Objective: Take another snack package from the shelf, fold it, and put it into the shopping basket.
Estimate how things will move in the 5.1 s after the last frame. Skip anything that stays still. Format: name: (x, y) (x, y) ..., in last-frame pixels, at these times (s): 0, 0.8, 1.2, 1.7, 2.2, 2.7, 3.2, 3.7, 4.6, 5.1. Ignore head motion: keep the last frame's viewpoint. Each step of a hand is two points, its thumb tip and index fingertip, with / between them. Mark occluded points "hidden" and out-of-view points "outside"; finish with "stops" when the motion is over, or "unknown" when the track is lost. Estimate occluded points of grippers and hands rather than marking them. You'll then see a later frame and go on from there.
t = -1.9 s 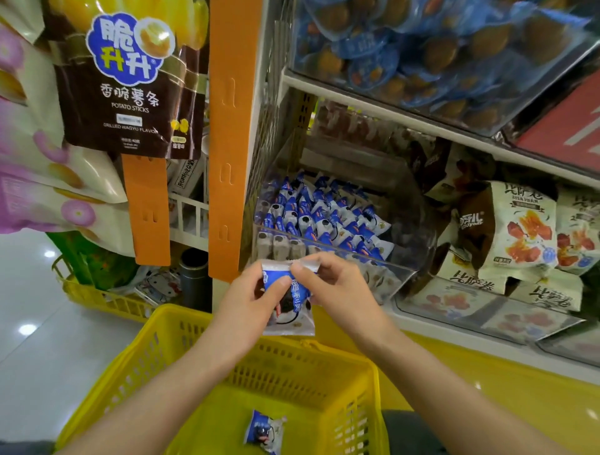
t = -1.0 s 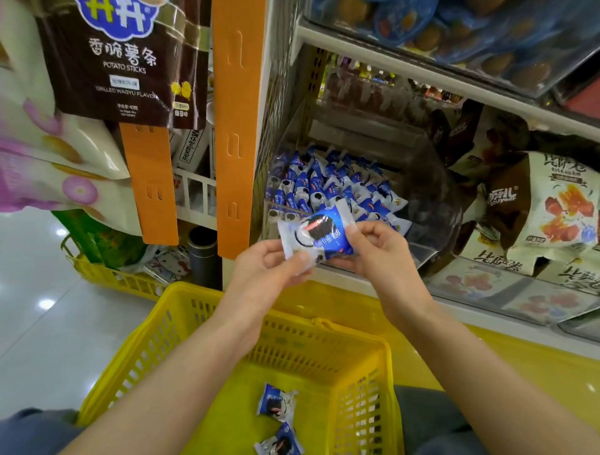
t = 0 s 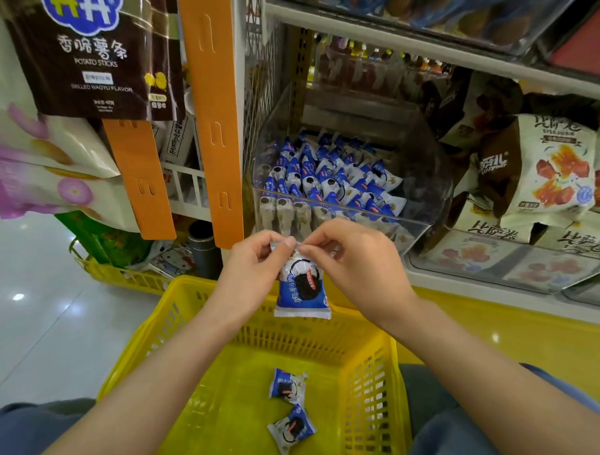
blue and white cookie packet: (302, 281) (288, 235) (306, 241) (313, 252) (309, 245) (307, 244) (305, 245) (302, 251) (290, 256) (299, 241)
left hand: (295, 236)/(303, 245) (275, 224)/(290, 224) (315, 257)/(299, 226) (308, 263)/(300, 213) (298, 255)/(299, 231) (296, 250)/(293, 253) (295, 244)/(290, 239) (296, 246)/(295, 234) (275, 223)/(284, 227) (293, 235)/(287, 208)
right hand: (298, 246)/(303, 245) (305, 227)/(301, 222) (308, 232)/(295, 236) (306, 242)/(293, 242) (295, 247)/(293, 236) (299, 241)/(303, 229) (298, 240)/(301, 229) (297, 238)/(299, 234) (285, 251)/(284, 237) (311, 228)/(302, 230)

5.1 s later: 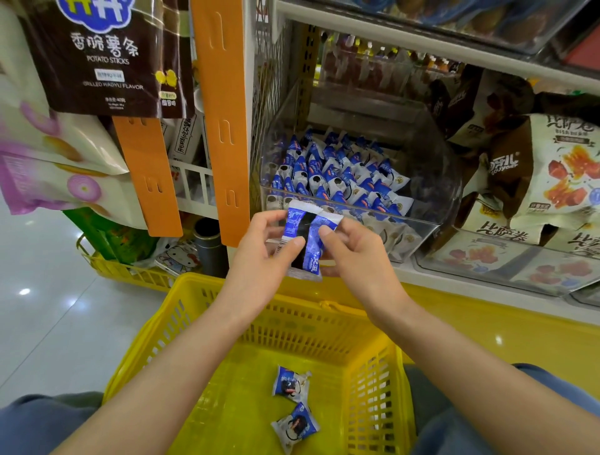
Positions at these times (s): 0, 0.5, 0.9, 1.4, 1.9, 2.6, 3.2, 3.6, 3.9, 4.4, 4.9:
blue and white cookie packet: (307, 239) (295, 229) (303, 195) (280, 169) (282, 169) (297, 177) (285, 172) (336, 119) (332, 110) (331, 134) (317, 132)
blue and white cookie packet: hidden hidden hidden hidden (333, 131) (327, 193) (249, 164) (251, 176) (248, 168) stops
left hand: (301, 233)/(294, 207) (305, 221)/(305, 205) (295, 194)/(308, 192) (272, 169)/(280, 160) (275, 171)/(276, 159) (272, 173)/(279, 169) (261, 167)/(283, 166) (249, 171)/(237, 149) (248, 164)/(236, 145) stops
right hand: (319, 227)/(309, 229) (309, 229)/(309, 204) (309, 198)/(309, 190) (331, 127)/(334, 136) (333, 124)/(336, 129) (319, 152)/(321, 161) (279, 180)/(280, 171) (335, 123)/(338, 129) (332, 108)/(334, 110) (334, 136)/(338, 131) (316, 135)/(324, 137)

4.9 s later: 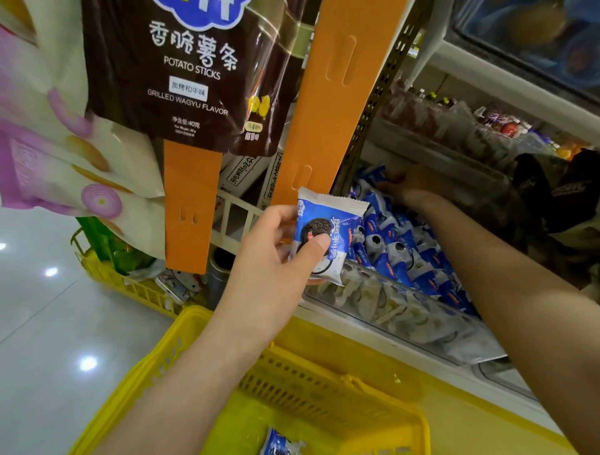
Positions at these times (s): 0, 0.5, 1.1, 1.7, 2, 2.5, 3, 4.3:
blue and white cookie packet: (325, 235) (330, 238) (355, 332) (376, 363) (398, 297) (371, 346) (383, 377) (396, 312)
left hand: (330, 231)/(321, 205) (332, 230)/(324, 207) (360, 289)/(361, 280) (393, 324)/(386, 321) (383, 317)/(362, 286) (352, 293)/(366, 307) (376, 313)/(387, 331) (387, 319)/(371, 271)
right hand: (374, 182)/(380, 184) (390, 162)/(383, 167) (372, 298)/(367, 306) (398, 321)/(390, 327) (431, 298)/(423, 301) (379, 337)/(385, 287) (383, 329)/(383, 327) (399, 305)/(385, 302)

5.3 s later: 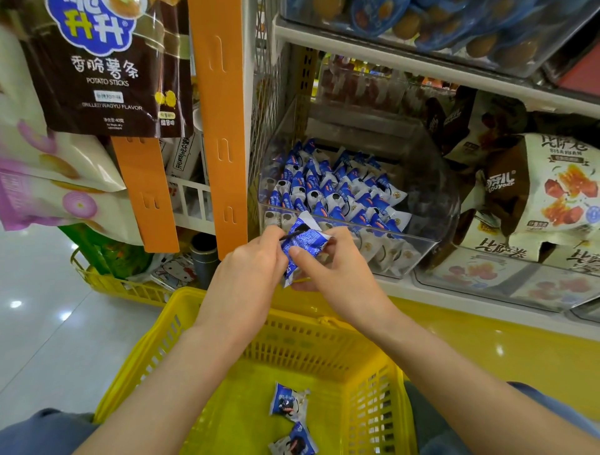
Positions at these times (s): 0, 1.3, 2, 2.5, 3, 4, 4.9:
blue and white cookie packet: (302, 246) (296, 247) (281, 216) (279, 219) (362, 131) (349, 153) hidden
left hand: (286, 245)/(288, 234) (281, 233)/(284, 234) (275, 207)/(286, 200) (272, 201)/(281, 189) (314, 193)/(322, 167) (311, 214)/(311, 222) (300, 203)/(310, 190)
right hand: (286, 247)/(307, 237) (287, 248)/(288, 228) (291, 233)/(296, 211) (299, 237)/(298, 212) (361, 139)/(367, 149) (348, 142)/(349, 147) (348, 135)/(353, 124)

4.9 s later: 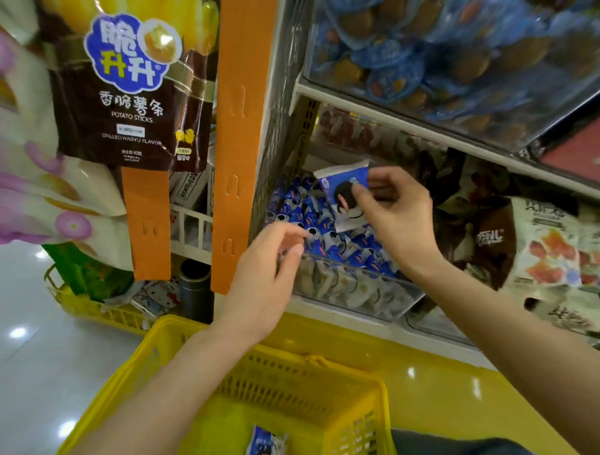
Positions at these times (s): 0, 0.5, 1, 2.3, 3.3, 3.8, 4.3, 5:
blue and white cookie packet: (346, 195) (302, 327) (307, 332) (310, 331) (303, 287) (302, 292) (286, 284) (319, 271)
left hand: (305, 244)/(317, 233) (294, 285)/(298, 305) (300, 277)/(307, 301) (310, 284)/(320, 291) (305, 272)/(312, 269) (312, 281)/(303, 281) (296, 270)/(292, 268) (313, 280)/(307, 260)
right hand: (354, 183)/(359, 173) (310, 291)/(306, 289) (308, 297)/(310, 299) (316, 296)/(316, 303) (316, 290)/(314, 272) (316, 297)/(303, 275) (280, 331)/(285, 277) (336, 271)/(323, 263)

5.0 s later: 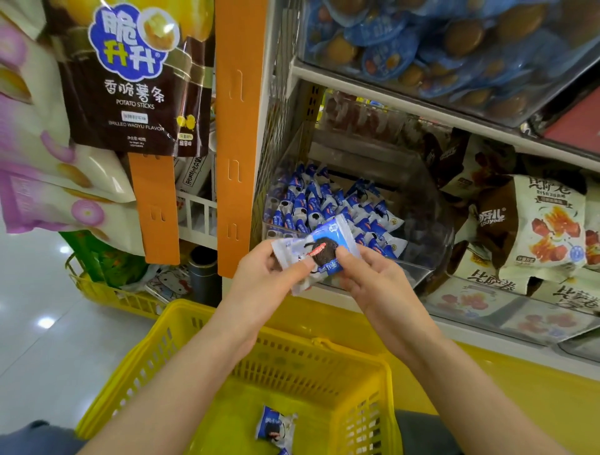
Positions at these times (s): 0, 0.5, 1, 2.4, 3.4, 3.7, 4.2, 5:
blue and white cookie packet: (318, 251) (367, 190) (358, 168) hidden hidden hidden hidden hidden
blue and white cookie packet: hidden hidden hidden (368, 174) (307, 291) (318, 299) (313, 296) (306, 261)
left hand: (312, 260)/(306, 241) (319, 206)/(316, 186) (313, 230)/(309, 243) (313, 230)/(311, 241) (301, 263)/(309, 265) (315, 267)/(323, 269) (315, 261)/(321, 260) (319, 267)/(322, 246)
right hand: (334, 251)/(323, 245) (371, 185)/(371, 186) (356, 166)/(364, 166) (367, 168)/(371, 172) (311, 278)/(312, 269) (324, 264)/(324, 279) (322, 259)/(320, 263) (304, 282)/(304, 241)

